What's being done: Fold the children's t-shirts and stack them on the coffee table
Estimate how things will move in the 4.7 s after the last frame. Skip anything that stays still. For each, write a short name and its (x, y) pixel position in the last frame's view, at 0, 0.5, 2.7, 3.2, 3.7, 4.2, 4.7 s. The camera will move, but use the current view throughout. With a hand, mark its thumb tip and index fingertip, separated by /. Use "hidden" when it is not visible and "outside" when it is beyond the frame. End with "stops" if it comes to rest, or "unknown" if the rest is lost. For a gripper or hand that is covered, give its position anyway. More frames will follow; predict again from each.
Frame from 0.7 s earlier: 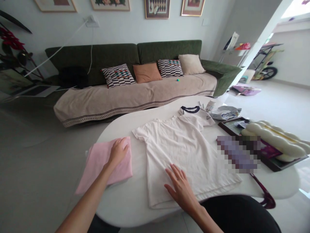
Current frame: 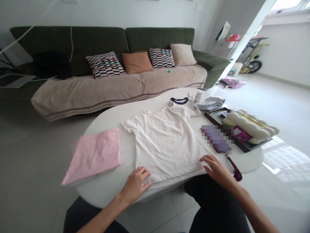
white t-shirt with pink rainbow print: (166, 144) (168, 143) (174, 53) (159, 133) (156, 88) (163, 149) (162, 146)

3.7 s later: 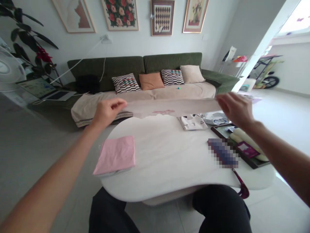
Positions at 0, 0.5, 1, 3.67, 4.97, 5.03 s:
white t-shirt with pink rainbow print: (167, 107) (171, 154) (170, 154) (180, 155) (174, 158) (174, 161)
left hand: (126, 106)/(126, 106) (149, 192)/(149, 194) (139, 132)/(138, 129) (161, 136)/(159, 130) (159, 128)/(161, 131) (160, 128)/(161, 131)
right hand: (218, 102)/(217, 100) (208, 177)/(205, 172) (150, 178)/(150, 164) unknown

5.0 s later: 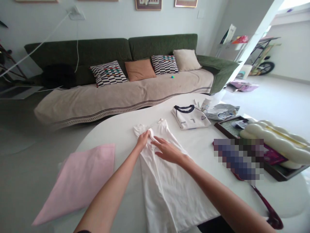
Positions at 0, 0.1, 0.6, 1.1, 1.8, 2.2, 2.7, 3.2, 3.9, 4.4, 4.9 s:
white t-shirt with pink rainbow print: (170, 175) (169, 177) (172, 177) (167, 175) (163, 170) (165, 170) (163, 171) (164, 214) (160, 162) (157, 164) (158, 162)
left hand: (148, 131)/(152, 134) (150, 131)/(151, 134) (150, 131)/(151, 130) (150, 130)/(145, 126) (173, 140)/(169, 130) (166, 131)/(163, 124) outside/(163, 217) outside (144, 141)/(146, 139) (155, 156)/(151, 143) (157, 168)/(156, 154)
right hand: (159, 151)/(153, 144) (164, 158)/(159, 150) (221, 193)/(223, 194) (195, 224)/(184, 221) (171, 170)/(170, 161) outside/(181, 216) (207, 221)/(183, 205) outside (169, 138)/(167, 139) (157, 155)/(157, 142) (157, 175)/(157, 159)

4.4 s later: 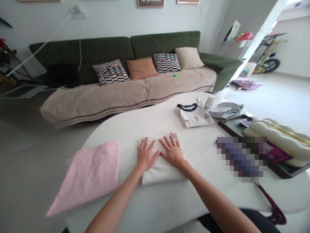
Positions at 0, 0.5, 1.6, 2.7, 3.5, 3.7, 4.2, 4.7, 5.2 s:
white t-shirt with pink rainbow print: (161, 161) (163, 160) (155, 169) (189, 191) (195, 113) (195, 113) (198, 114) stops
pink t-shirt with colorful print: (89, 175) (89, 175) (89, 175) (89, 175) (89, 175) (89, 175) (89, 175) (120, 179) (127, 193)
left hand: (159, 152)/(155, 141) (162, 164)/(161, 151) (124, 173)/(131, 169) (167, 198)/(159, 174) (187, 121)/(182, 115) (187, 121)/(183, 120) (133, 157)/(133, 151) (132, 219)/(129, 197) (108, 173)/(109, 169)
right hand: (161, 152)/(161, 140) (161, 171)/(161, 156) (167, 145)/(158, 141) (195, 175)/(190, 170) (209, 111)/(208, 107) (195, 112)/(194, 107) (185, 117)/(187, 111) (144, 182)/(137, 173) (140, 165)/(139, 166)

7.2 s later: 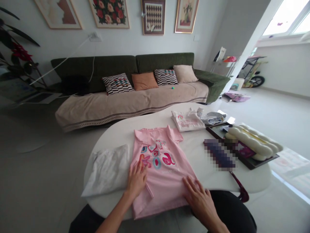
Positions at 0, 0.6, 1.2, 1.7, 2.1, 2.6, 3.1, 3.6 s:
pink t-shirt with colorful print: (160, 167) (159, 164) (165, 146) (164, 151) (163, 151) (164, 153) (161, 154) (162, 158)
left hand: (145, 176)/(148, 166) (146, 142)/(141, 138) (135, 133)/(129, 127) (158, 172)/(158, 161) (151, 183)/(152, 170) (146, 179)/(145, 185) (133, 187)/(137, 178) (137, 191)/(140, 186)
right hand: (186, 195)/(183, 181) (175, 138)/(178, 137) (177, 127)/(180, 119) (167, 171)/(168, 159) (166, 173)/(168, 161) unknown

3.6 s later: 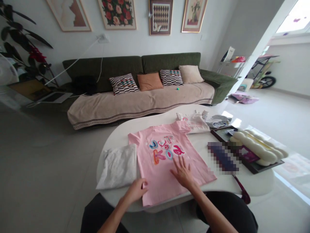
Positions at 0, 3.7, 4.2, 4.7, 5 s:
left hand: (145, 188)/(148, 184) (156, 136)/(155, 130) (163, 144)/(160, 136) (162, 143)/(160, 136) (161, 142)/(160, 136)
right hand: (173, 169)/(176, 158) (151, 190)/(147, 181) (154, 189)/(153, 175) unknown

